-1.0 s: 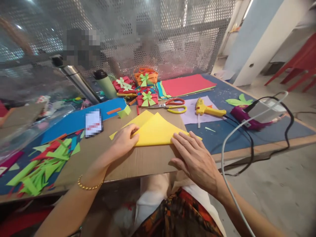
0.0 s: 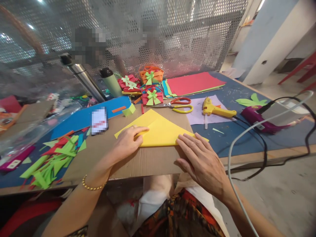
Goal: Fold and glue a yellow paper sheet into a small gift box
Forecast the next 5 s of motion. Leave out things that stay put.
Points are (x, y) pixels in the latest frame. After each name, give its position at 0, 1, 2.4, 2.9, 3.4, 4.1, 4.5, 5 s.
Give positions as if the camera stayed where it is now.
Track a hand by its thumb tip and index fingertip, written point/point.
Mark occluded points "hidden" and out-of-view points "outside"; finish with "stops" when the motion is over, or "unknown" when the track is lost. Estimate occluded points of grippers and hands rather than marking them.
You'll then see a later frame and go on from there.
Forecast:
left hand: (139, 136)/(148, 130) (140, 135)/(149, 130) (145, 132)/(146, 129) (147, 132)/(145, 128) (147, 132)/(146, 128) (146, 133)/(148, 130) (148, 133)/(149, 130) (160, 149)/(151, 133)
right hand: (177, 158)/(174, 140) (177, 157)/(175, 141) (173, 159)/(176, 141) (178, 158)/(179, 146) (180, 155)/(178, 147) (183, 155)/(178, 147) (182, 156)/(179, 148) (179, 154)/(180, 151)

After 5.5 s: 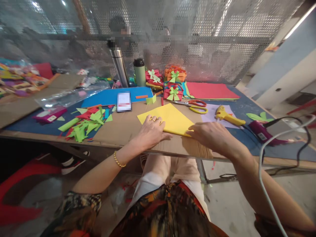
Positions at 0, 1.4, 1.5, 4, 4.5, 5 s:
yellow paper sheet: (171, 120) (179, 91) (178, 88) hidden (194, 45) (182, 131)
left hand: (173, 135)/(162, 126) (152, 100)/(150, 79) (167, 96)/(160, 73) unknown
right hand: (188, 130)/(193, 134) (193, 90)/(201, 94) (195, 89)/(202, 92) unknown

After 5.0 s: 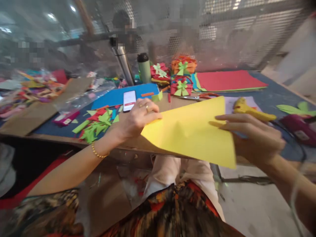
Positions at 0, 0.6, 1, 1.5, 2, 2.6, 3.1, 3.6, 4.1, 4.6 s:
yellow paper sheet: (193, 132) (188, 139) (193, 130) (192, 127) stops
left hand: (159, 115)/(163, 120) (153, 138)/(160, 136) (159, 131)/(158, 133) (162, 124)/(157, 128) (163, 123)/(156, 125) (164, 125)/(157, 124) (162, 126)/(161, 108) (163, 125)/(164, 125) (172, 130)/(163, 128) (171, 132)/(163, 127)

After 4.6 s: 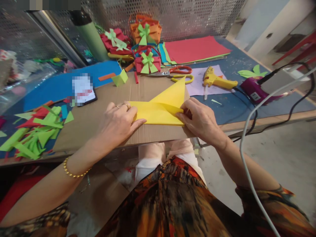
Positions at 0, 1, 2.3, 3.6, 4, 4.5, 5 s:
left hand: (143, 119)/(134, 116) (149, 124)/(159, 119) (144, 122)/(159, 119) (145, 125)/(162, 121) (144, 125)/(162, 121) (147, 126)/(163, 121) (119, 133)/(132, 123)
right hand: (178, 113)/(183, 114) (168, 134)/(165, 127) (171, 110)/(174, 107) (164, 142)/(166, 127) (174, 141)/(173, 124) (166, 144)/(169, 128) (169, 142)/(169, 128)

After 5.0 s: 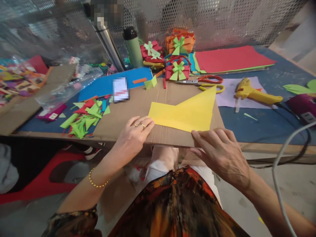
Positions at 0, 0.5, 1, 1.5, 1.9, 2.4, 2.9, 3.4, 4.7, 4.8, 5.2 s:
yellow paper sheet: (187, 115) (186, 113) (186, 115) (182, 113) (182, 114) (181, 114) (180, 116) (181, 115) (183, 115) stops
scissors with red and yellow handles: (199, 82) (199, 82) (199, 82) (199, 82) (199, 82) (199, 82) (194, 82) (216, 70) (249, 115) (246, 120) (248, 124)
red paper gift box with green bow: (178, 70) (178, 70) (178, 70) (178, 70) (178, 70) (178, 70) (178, 70) (181, 64) (182, 68) stops
left hand: (144, 130)/(155, 123) (170, 141)/(173, 124) (172, 148)/(173, 125) (164, 142)/(166, 125) (164, 147)/(163, 122) (167, 147)/(161, 122) (160, 141)/(162, 123) (162, 144)/(163, 123) (172, 149)/(165, 122) stops
right hand: (190, 148)/(191, 135) (189, 149)/(191, 135) (187, 148)/(190, 137) (183, 145)/(189, 138) (186, 145)/(190, 137) (213, 83)/(213, 94) (199, 88)/(200, 81) (219, 70)/(213, 67) (230, 126)/(237, 110) (227, 135)/(237, 117) (236, 141)/(234, 119)

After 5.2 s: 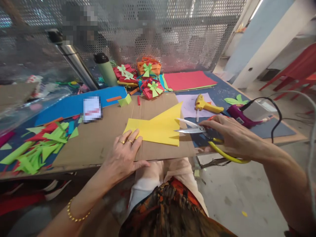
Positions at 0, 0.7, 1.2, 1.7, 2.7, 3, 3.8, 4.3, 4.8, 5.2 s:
yellow paper sheet: (158, 128) (158, 128) (159, 128) (164, 138) (165, 137) (165, 138) (164, 138) (166, 137) (168, 135) (169, 136)
scissors with red and yellow handles: (206, 131) (208, 137) (198, 147) (203, 159) (205, 161) (204, 162) (198, 161) (198, 162) (196, 162) (194, 162)
left hand: (150, 166)/(142, 138) (150, 165)/(143, 138) (151, 164)/(143, 137) (155, 170)/(150, 144) (158, 143)/(166, 135) (158, 143)/(165, 135) (159, 143)/(166, 135) (159, 143)/(166, 135) stops
right hand: (201, 147)/(198, 128) (207, 148)/(196, 132) (200, 150)/(186, 140) (207, 158)/(192, 148) (212, 160)/(192, 151) (215, 163)/(193, 152) (205, 161)/(185, 151) (204, 162)/(186, 150) (199, 162)/(188, 152) (195, 163)/(188, 150)

